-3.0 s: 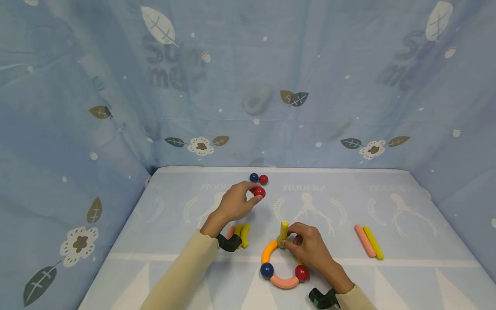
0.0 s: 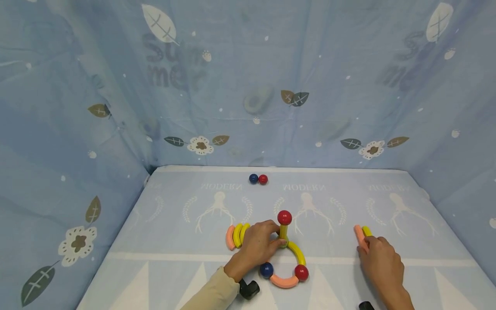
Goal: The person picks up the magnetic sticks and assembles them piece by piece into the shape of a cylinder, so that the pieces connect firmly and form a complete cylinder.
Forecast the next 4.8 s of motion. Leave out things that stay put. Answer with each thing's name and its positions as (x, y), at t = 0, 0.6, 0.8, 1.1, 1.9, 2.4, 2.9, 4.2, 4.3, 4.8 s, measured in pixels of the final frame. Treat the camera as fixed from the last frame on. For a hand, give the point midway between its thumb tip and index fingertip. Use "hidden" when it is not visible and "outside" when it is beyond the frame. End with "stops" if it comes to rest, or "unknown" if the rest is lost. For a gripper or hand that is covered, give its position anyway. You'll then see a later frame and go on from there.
straight pink magnetic stick: (362, 239) (331, 245) (317, 252) (307, 263) stops
red magnetic ball: (263, 179) (263, 179) (263, 179) (263, 179) (263, 179) (263, 179) (268, 187) (309, 251) stops
right hand: (362, 247) (326, 251) (309, 260) (301, 271) (305, 266) (272, 187) (264, 190) (300, 254) (301, 257) (304, 236)

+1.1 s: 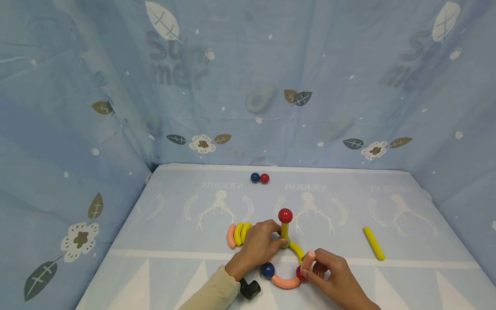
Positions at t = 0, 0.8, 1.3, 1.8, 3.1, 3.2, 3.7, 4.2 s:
red magnetic ball: (265, 178) (265, 178) (265, 178) (269, 186) (310, 250) stops
right hand: (302, 271) (305, 266) (274, 186) (265, 189) (301, 254) (301, 256) (305, 236) (272, 207)

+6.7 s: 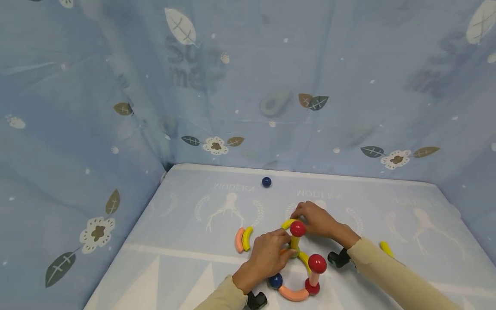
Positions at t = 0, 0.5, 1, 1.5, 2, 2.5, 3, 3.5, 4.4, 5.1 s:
curved yellow magnetic stick: (288, 224) (316, 221) (325, 235) (321, 240) (318, 241) stops
straight yellow magnetic stick: (386, 249) (386, 249) (386, 249) (386, 249) (386, 249) (386, 249) (389, 261) (381, 261) (311, 305) (277, 274)
right hand: (290, 226) (310, 230) (319, 243) (315, 248) (312, 249) (327, 259) (382, 263) (381, 264) (302, 308) (270, 278)

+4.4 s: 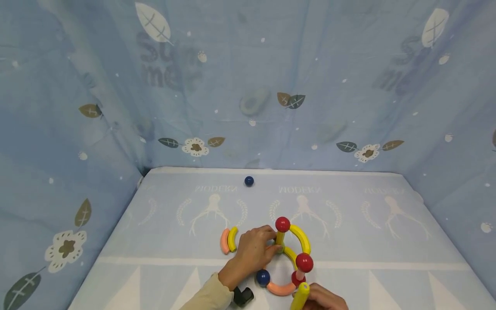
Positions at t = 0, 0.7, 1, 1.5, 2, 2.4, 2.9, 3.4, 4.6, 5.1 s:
straight yellow magnetic stick: (300, 298) (265, 271) stops
blue magnetic ball: (249, 181) (249, 181) (249, 181) (249, 181) (249, 181) (249, 181) (249, 181) (250, 181) (264, 223) (269, 258)
left hand: (279, 244) (279, 243) (279, 243) (279, 244) (279, 245) (280, 245) (275, 236) (252, 179) (267, 227) (273, 266)
right hand: (290, 302) (258, 276) (260, 275) (274, 290) (294, 276) stops

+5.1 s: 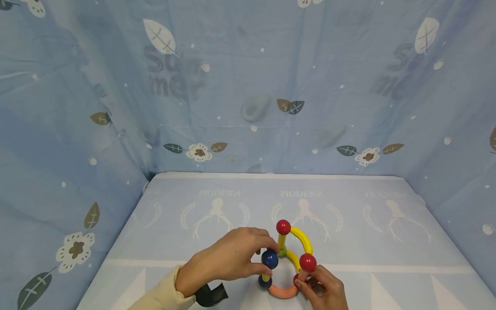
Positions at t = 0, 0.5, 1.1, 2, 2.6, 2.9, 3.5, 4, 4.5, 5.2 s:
curved yellow magnetic stick: hidden hidden (234, 242) (247, 230) (262, 237) (264, 238) stops
curved pink magnetic stick: (227, 238) (227, 238) (227, 238) (227, 238) (227, 238) (227, 238) (227, 238) (225, 249) (239, 253) (310, 296)
left hand: (273, 266) (273, 269) (236, 230) (249, 226) (267, 233) (270, 236) (256, 226) (226, 248) (235, 259) (301, 294)

